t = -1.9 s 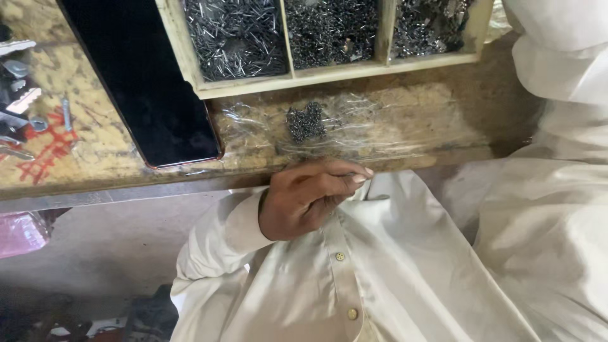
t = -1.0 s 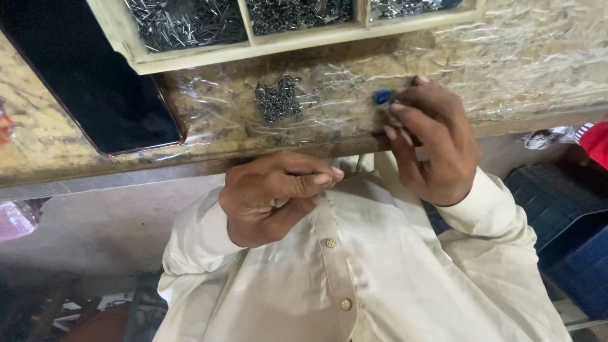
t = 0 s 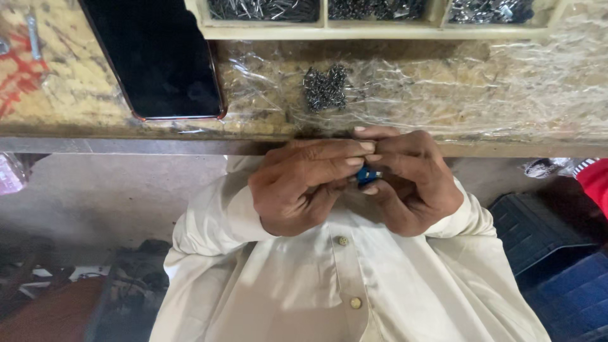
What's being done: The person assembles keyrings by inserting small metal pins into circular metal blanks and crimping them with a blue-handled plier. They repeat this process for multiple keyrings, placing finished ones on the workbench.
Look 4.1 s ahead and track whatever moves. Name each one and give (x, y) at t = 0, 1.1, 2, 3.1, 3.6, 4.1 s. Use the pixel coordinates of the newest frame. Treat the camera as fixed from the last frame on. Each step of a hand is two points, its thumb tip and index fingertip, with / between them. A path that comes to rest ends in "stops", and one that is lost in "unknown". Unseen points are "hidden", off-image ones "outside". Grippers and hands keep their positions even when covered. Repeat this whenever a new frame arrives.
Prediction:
blue lock cap: (367, 176) (343, 198) (346, 184) hidden hidden hidden
grey lock cylinder: hidden (335, 196) (336, 182) hidden hidden hidden
left hand: (343, 168)/(351, 157) (339, 195)/(346, 178) (344, 186)/(351, 163) (358, 189)/(349, 132) (365, 181)/(362, 140) (366, 194)/(361, 145)
right hand: (381, 179)/(386, 157) (595, 52)/outside unknown

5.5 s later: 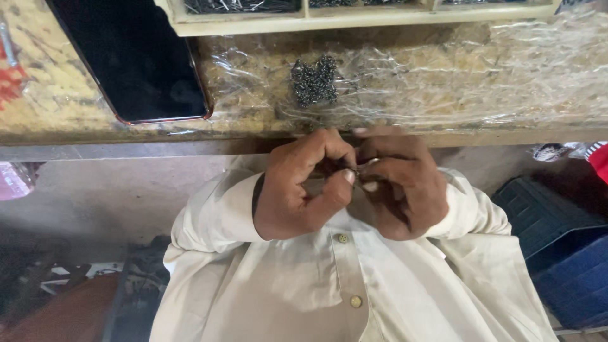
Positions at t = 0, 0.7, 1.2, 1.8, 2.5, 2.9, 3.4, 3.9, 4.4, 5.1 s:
grey lock cylinder: hidden hidden hidden hidden hidden hidden hidden (337, 44) (373, 163) (372, 171)
small metal lock plate: (356, 174) (369, 172) (338, 145) (324, 180) (362, 170) (366, 170) (347, 141) (339, 159) (346, 179) hidden
left hand: (343, 172)/(343, 164) (358, 175)/(353, 165) (334, 146)/(330, 136) (315, 178)/(321, 169) (353, 172)/(357, 163) (357, 167)/(360, 160) (343, 145)/(344, 133) (338, 158)/(338, 146) (338, 178)/(343, 175) (356, 180)/(352, 172)
right hand: (380, 174)/(378, 167) (385, 157)/(389, 156) outside (406, 151)/(397, 147) (382, 166)/(391, 165) (378, 161)/(392, 151) unknown

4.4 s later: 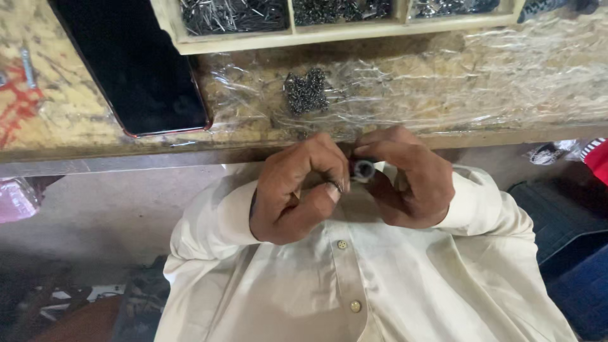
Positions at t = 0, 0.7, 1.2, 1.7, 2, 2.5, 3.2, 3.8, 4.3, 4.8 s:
blue lock cap: outside outside outside outside outside outside hidden hidden hidden (408, 99)
grey lock cylinder: (538, 9) (538, 9) (538, 9) (538, 9) (538, 9) (538, 9) hidden hidden hidden (422, 79)
black-headed keys on a ring: (587, 6) (587, 6) (587, 6) (587, 6) (587, 6) hidden hidden hidden hidden (386, 133)
grey lock cylinder: (363, 170) (362, 178) (342, 199) (337, 169) (335, 151) hidden hidden hidden (334, 184) hidden
blue lock cap: hidden hidden hidden hidden (371, 144) (352, 161) (363, 200) (384, 219) (345, 186) (336, 165)
left hand: (329, 185)/(333, 182) (347, 187)/(342, 178) (346, 187)/(350, 176) (349, 177)/(351, 170) (339, 160)/(332, 155) (333, 159)/(334, 142) (352, 201)/(353, 139) (377, 231)/(390, 213) (343, 190)/(352, 169) (338, 181)/(336, 150)
right hand: (365, 165)/(371, 142) (390, 166)/(386, 156) unknown

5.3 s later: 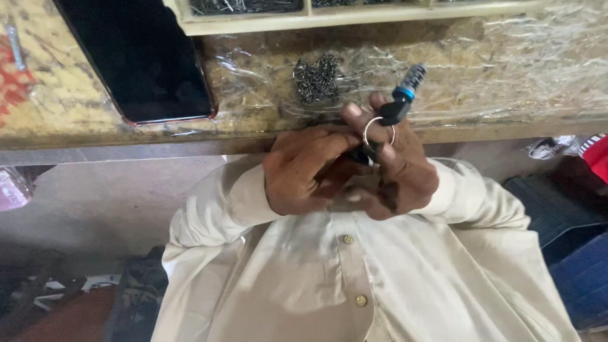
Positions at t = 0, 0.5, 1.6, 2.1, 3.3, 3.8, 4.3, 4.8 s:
small metal lock plate: hidden hidden hidden (332, 194) (366, 169) (351, 167) (352, 150) (322, 153)
left hand: (364, 180)/(350, 137) (354, 184)/(328, 134) (359, 203)/(369, 184) (342, 206)/(341, 197) (356, 173)/(355, 166) (338, 170)/(338, 163) (345, 158)/(344, 148) (337, 152)/(335, 144)
right hand: (362, 177)/(400, 141) outside (395, 181)/(419, 183) (408, 130)/(419, 120) (383, 163)/(389, 158) (367, 141)/(379, 129) outside (370, 121)/(377, 136)

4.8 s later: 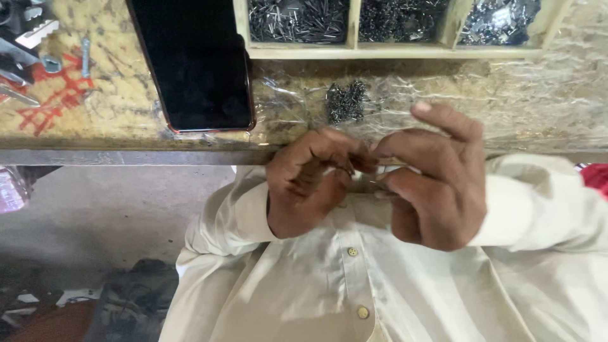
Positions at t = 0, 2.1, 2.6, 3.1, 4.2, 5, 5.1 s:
grey lock cylinder: hidden hidden (374, 183) (382, 195) hidden hidden hidden
small metal lock plate: (340, 169) (369, 165) (359, 186) hidden hidden hidden hidden
left hand: (354, 169)/(352, 161) (361, 171)/(364, 161) (358, 189)/(359, 189) (372, 195)/(365, 189) (367, 194)/(376, 185) (351, 170)/(365, 151) (351, 171)/(365, 147)

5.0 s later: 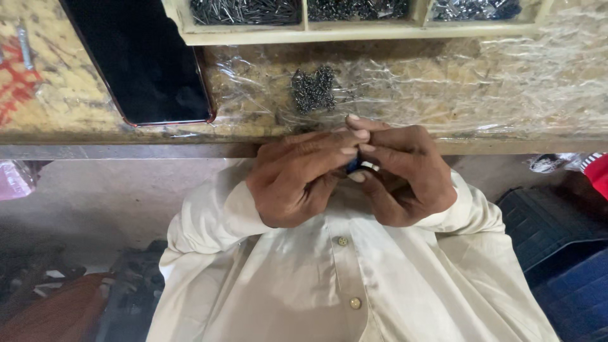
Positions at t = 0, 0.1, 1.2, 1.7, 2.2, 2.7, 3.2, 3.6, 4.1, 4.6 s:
grey lock cylinder: hidden hidden (317, 184) (305, 182) (324, 155) (376, 142) (428, 129) hidden hidden hidden
blue lock cap: (354, 165) (348, 168) (331, 187) (320, 187) (340, 158) (340, 161) (451, 140) hidden hidden hidden
black-headed keys on a ring: hidden hidden hidden hidden hidden (371, 164) (462, 148) hidden hidden hidden
left hand: (334, 160)/(343, 141) (335, 160)/(343, 136) (330, 192)/(339, 175) (322, 191)/(330, 173) (343, 163)/(346, 144) (342, 165)/(345, 142) (351, 191)/(335, 129) (354, 175)/(343, 127) (358, 177)/(350, 135) (361, 175)/(354, 135)
right hand: (372, 168)/(379, 147) (361, 169)/(365, 156) unknown

